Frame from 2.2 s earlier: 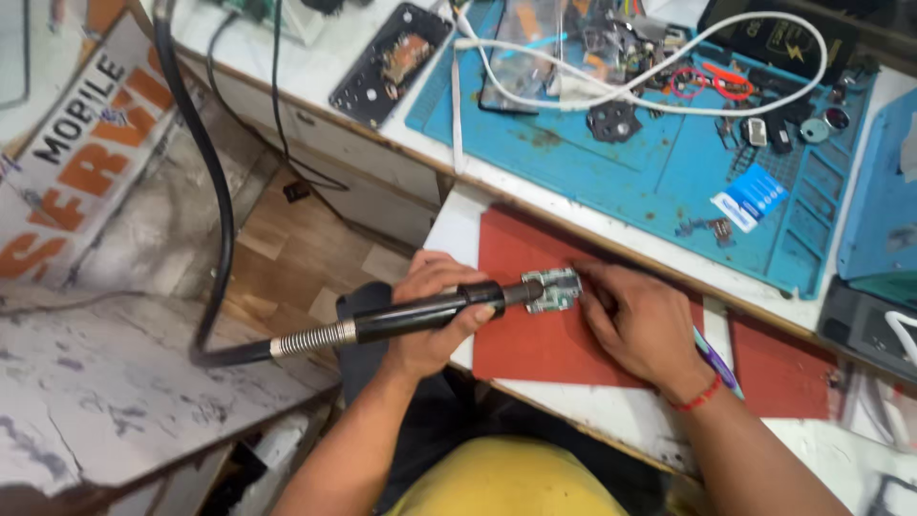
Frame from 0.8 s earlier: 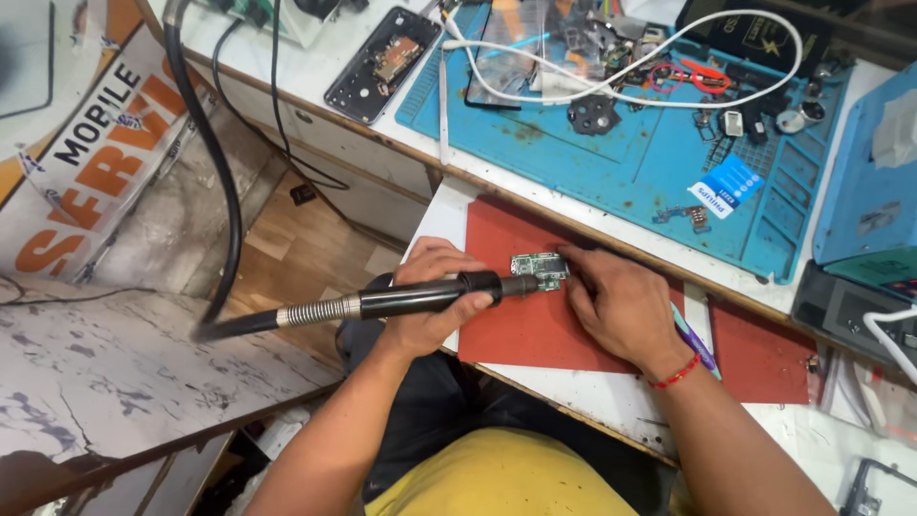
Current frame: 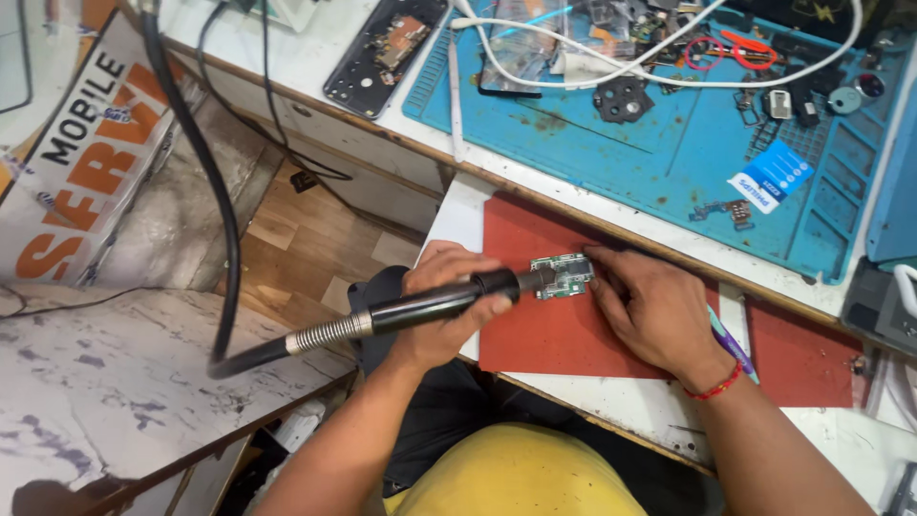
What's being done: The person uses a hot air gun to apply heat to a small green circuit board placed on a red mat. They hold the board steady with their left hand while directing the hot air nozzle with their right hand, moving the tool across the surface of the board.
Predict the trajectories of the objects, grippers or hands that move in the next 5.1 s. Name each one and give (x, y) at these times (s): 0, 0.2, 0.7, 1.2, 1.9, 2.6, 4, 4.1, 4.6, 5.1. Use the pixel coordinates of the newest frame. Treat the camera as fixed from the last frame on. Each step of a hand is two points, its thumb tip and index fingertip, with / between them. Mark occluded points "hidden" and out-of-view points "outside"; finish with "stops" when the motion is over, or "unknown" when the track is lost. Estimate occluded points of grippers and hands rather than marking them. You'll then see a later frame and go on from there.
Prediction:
black hot air gun: (438, 304) (444, 300) (446, 302) (447, 306) (447, 308) (430, 311) (445, 320) stops
left hand: (510, 306)/(494, 268) (517, 307)/(497, 266) (518, 314)/(503, 272) (519, 313)/(499, 265) (518, 303)/(499, 273) (489, 290)/(477, 272) (513, 310)/(498, 280) (518, 320)/(501, 289) (513, 309)/(500, 280) (514, 325)/(509, 300)
right hand: (593, 282)/(588, 250) (593, 284)/(586, 252) (593, 285)/(586, 252) (591, 284)/(586, 251) (590, 286)/(593, 256) (575, 306)/(586, 250) (599, 302)/(593, 254) (612, 295)/(596, 267) (627, 275)/(625, 261) (573, 303)/(590, 270)

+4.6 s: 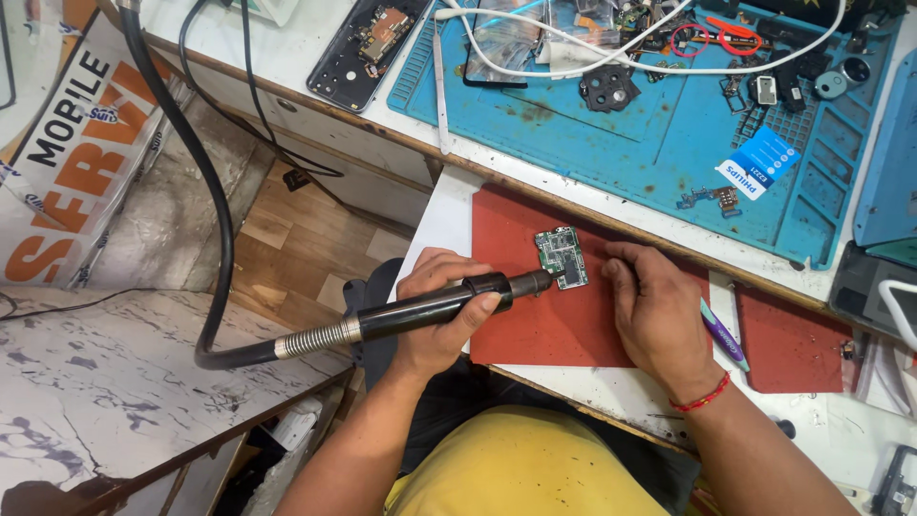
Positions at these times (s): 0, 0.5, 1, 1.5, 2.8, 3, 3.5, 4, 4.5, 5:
black hot air gun: (430, 308) (431, 313) (429, 307) (433, 301) (434, 299) (439, 302) (429, 303) (444, 318) stops
small green circuit board: (560, 257) (546, 260) (554, 274) stops
left hand: (499, 300)/(487, 272) (501, 317)/(495, 292) (498, 302)/(485, 275) (501, 296)/(484, 267) (503, 293)/(485, 262) (505, 294)/(488, 266) (498, 296)/(484, 268) (512, 328)/(498, 286) stops
right hand: (614, 264)/(612, 250) (561, 293)/(577, 260) (583, 291)/(577, 257) (581, 293)/(576, 260) (579, 289)/(576, 255) stops

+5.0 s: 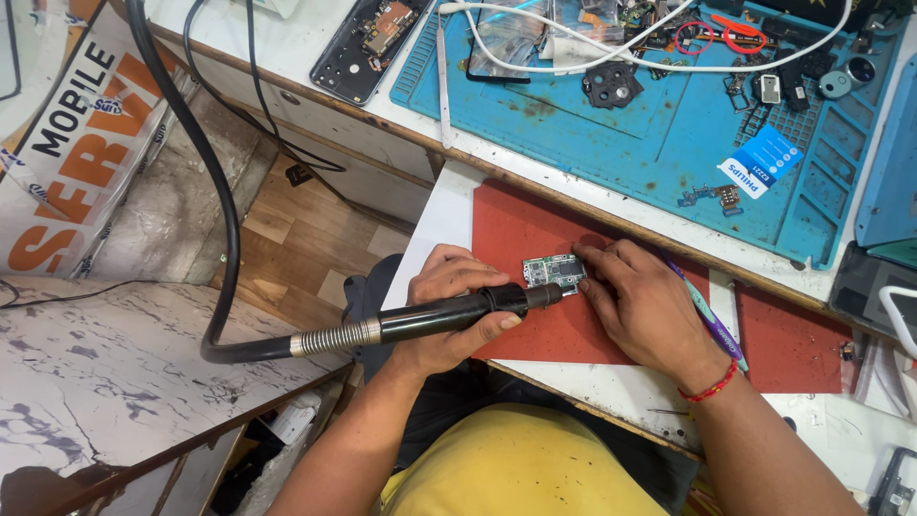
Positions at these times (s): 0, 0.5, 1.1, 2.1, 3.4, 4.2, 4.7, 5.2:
black hot air gun: (450, 314) (450, 315) (450, 315) (450, 317) (440, 312) (432, 305) stops
left hand: (517, 325)/(503, 283) (518, 329)/(505, 287) (518, 329)/(504, 284) (517, 329)/(505, 283) (506, 310)/(493, 275) (499, 299)/(486, 272) (494, 295)/(478, 268) (496, 304)/(481, 273)

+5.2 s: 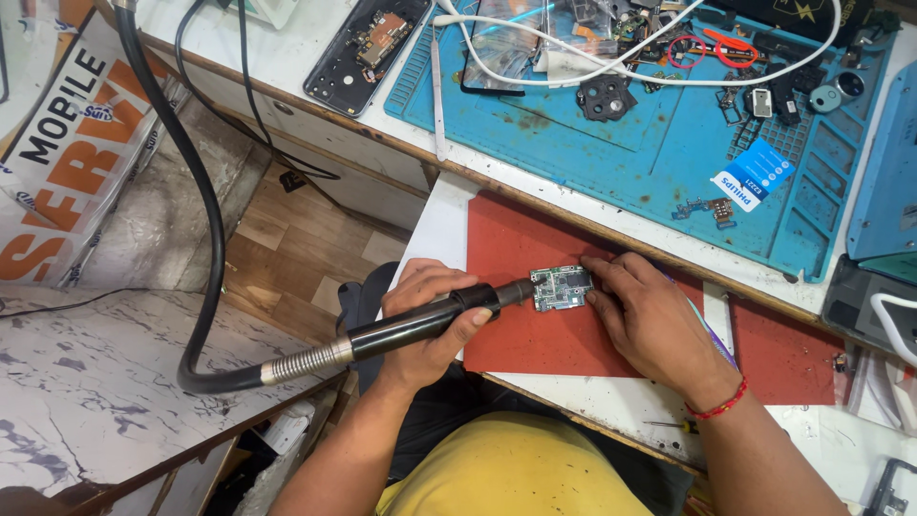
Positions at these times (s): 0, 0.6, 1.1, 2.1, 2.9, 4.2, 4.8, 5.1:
left hand: (490, 315)/(474, 284) (488, 314)/(471, 283) (476, 314)/(465, 285) (483, 313)/(468, 285) (495, 327)/(482, 287) (493, 310)/(478, 279) (504, 333)/(489, 285) (507, 339)/(493, 291)

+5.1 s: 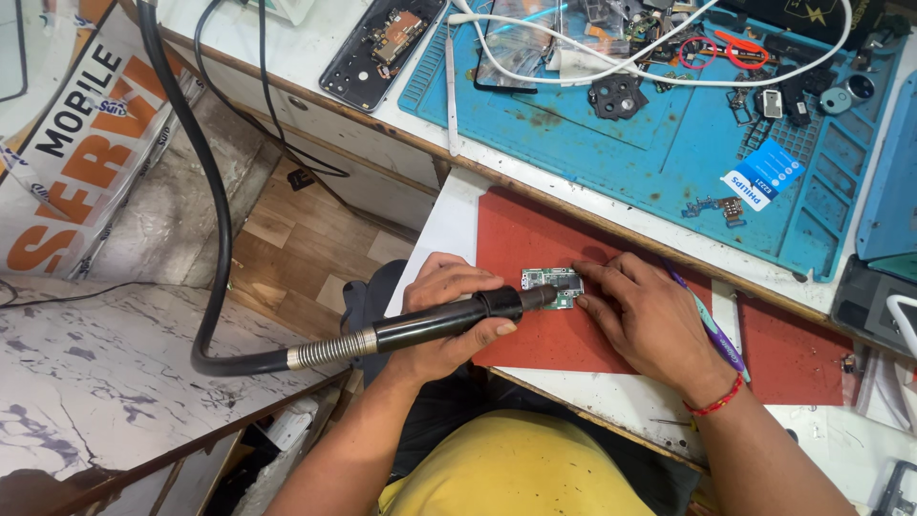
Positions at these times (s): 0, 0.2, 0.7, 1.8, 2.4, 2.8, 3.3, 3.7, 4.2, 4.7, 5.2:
black hot air gun: (444, 320) (447, 320) (451, 316) (459, 320) (449, 315) (448, 317) (453, 349) (481, 310) outside outside (238, 8)
left hand: (514, 335)/(501, 287) (515, 336)/(501, 288) (519, 334)/(504, 281) (527, 343)/(511, 289) (517, 335)/(500, 283) (515, 332)/(500, 282) (526, 348)/(510, 277) (399, 280)/(419, 262) (223, 3)/outside (259, 11)/(290, 5) (532, 299)/(516, 240)
right hand: (582, 302)/(578, 267) (582, 303)/(580, 268) (581, 303)/(580, 266) (581, 305)/(580, 269) (582, 305)/(579, 268) (581, 305)/(578, 268) (535, 348)/(535, 284) (591, 309)/(624, 239) (573, 312)/(574, 286) (577, 309)/(578, 280) (696, 327)/(721, 295)

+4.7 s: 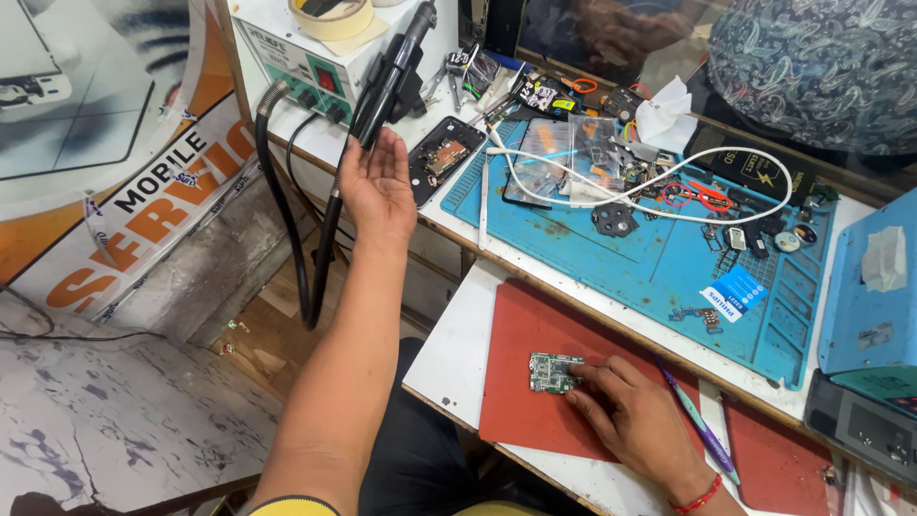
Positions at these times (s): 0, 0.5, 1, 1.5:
black hot air gun: (387, 83) (376, 149) stops
purple and teal toothbrush: (701, 424) (701, 424) (650, 410) (585, 418)
left hand: (351, 139)/(372, 137) (535, 381)/(525, 329) (546, 403)/(530, 360) (542, 419)/(525, 370)
right hand: (574, 398)/(575, 373) (678, 426)/(698, 399) (676, 443)/(685, 431) (621, 471)/(601, 417)

